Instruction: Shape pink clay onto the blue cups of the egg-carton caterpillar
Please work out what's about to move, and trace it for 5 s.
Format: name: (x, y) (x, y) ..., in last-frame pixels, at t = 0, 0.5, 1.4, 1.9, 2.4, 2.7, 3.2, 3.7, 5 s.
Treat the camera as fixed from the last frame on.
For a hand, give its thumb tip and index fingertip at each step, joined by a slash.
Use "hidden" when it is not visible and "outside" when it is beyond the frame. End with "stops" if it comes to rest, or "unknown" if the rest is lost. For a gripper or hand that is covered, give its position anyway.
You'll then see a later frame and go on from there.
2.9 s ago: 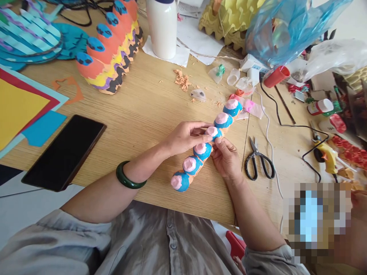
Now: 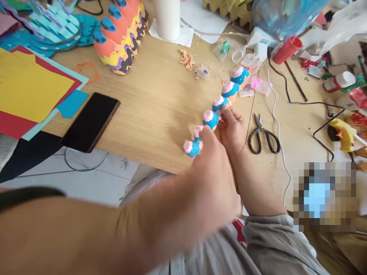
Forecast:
blue and pink egg-carton caterpillar: (216, 112) (217, 115) (213, 127) (212, 129) stops
left hand: (216, 175)/(242, 164) (233, 83)/(226, 94) (225, 94)/(221, 103) (224, 101)/(228, 96) (224, 102)/(227, 97) (224, 102)/(227, 98) (226, 100)/(227, 97) (225, 99)/(226, 97) (229, 104)/(224, 95)
right hand: (223, 103)/(225, 116) (226, 105)/(222, 112) (229, 102)/(226, 108) stops

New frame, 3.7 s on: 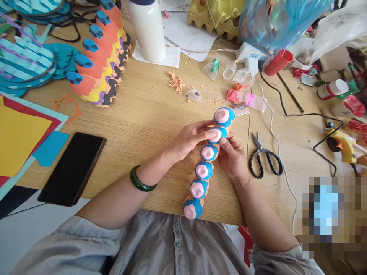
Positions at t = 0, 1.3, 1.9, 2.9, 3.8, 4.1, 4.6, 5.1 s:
left hand: (220, 132)/(220, 122) (224, 138)/(217, 119) (222, 134)/(217, 123) (221, 135)/(217, 120) (225, 133)/(221, 121) (220, 124)/(219, 123) (219, 131)/(218, 127) (227, 145)/(218, 114)
right hand: (221, 137)/(221, 138) (220, 137)/(219, 136) (218, 138)/(218, 138) (221, 137)/(219, 137) (229, 134)/(222, 140) (228, 133)/(222, 141) (222, 136)/(218, 144) (226, 133)/(220, 138)

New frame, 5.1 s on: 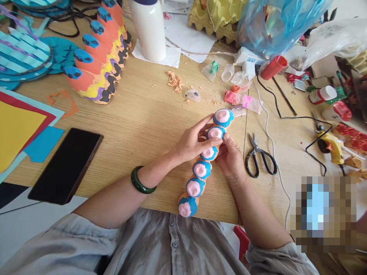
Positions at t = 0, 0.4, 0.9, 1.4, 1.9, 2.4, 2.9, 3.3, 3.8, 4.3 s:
blue and pink egg-carton caterpillar: (205, 161) (208, 165) (214, 172) (212, 180) (211, 180) (211, 180) (210, 181) (211, 181) (210, 181) (208, 180)
left hand: (225, 144)/(216, 114) (223, 141)/(217, 116) (218, 130)/(217, 108) (222, 133)/(223, 117) (220, 130)/(222, 120) (218, 125)/(223, 119) (219, 128)/(221, 122) (219, 128)/(222, 120) (214, 123)/(221, 120) (218, 125)/(219, 121)
right hand: (224, 132)/(218, 137) (226, 132)/(219, 137) (221, 136)/(219, 144) (221, 137)/(218, 136) (219, 138)/(217, 135) (220, 136)/(217, 136) (217, 137)/(216, 136) stops

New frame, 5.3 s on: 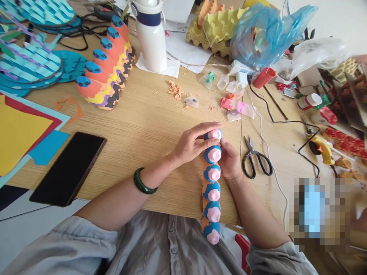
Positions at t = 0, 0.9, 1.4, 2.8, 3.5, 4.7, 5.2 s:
blue and pink egg-carton caterpillar: (212, 183) (228, 186) (224, 185) (227, 183) (232, 189) (221, 183) (222, 180)
left hand: (219, 142)/(225, 126) (220, 138)/(230, 122) (213, 128)/(223, 117) (221, 145)/(223, 123) (219, 137)/(227, 128) (215, 136)/(220, 117) (217, 132)/(214, 112)

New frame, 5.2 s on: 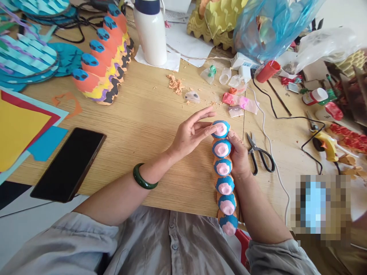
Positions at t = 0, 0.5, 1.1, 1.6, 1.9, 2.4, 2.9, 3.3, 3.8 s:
blue and pink egg-carton caterpillar: (224, 176) (219, 176) (206, 175) (212, 173) (212, 176) (212, 176) (212, 175) (213, 175) (213, 171)
left hand: (219, 127)/(216, 107) (218, 130)/(216, 108) (210, 127)/(213, 102) (219, 131)/(211, 105) (221, 132)/(214, 111) (220, 135)/(218, 113) (221, 132)/(219, 115) (221, 134)/(219, 116) (215, 120)/(215, 129)

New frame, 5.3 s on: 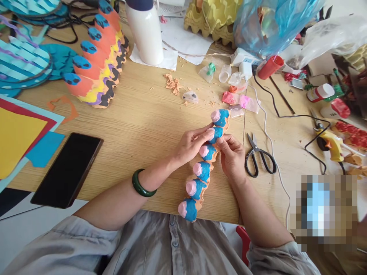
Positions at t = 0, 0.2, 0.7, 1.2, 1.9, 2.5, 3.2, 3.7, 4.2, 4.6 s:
blue and pink egg-carton caterpillar: (205, 162) (204, 162) (214, 159) (207, 156) (207, 157) (204, 156) (204, 155) (201, 157) stops
left hand: (218, 129)/(221, 128) (214, 125)/(222, 126) (207, 119)/(210, 115) (214, 135)/(205, 104) (215, 137)/(207, 109) (216, 136)/(210, 111) (213, 134)/(213, 125) (212, 126)/(209, 128) (214, 130)/(209, 127) (212, 132)/(216, 120)
right hand: (218, 137)/(218, 142) (217, 138)/(217, 141) (225, 132)/(223, 139) (216, 133)/(213, 133) (215, 135)/(213, 133) (217, 131)/(214, 134) (216, 130)/(213, 131) (214, 133)/(212, 136) stops

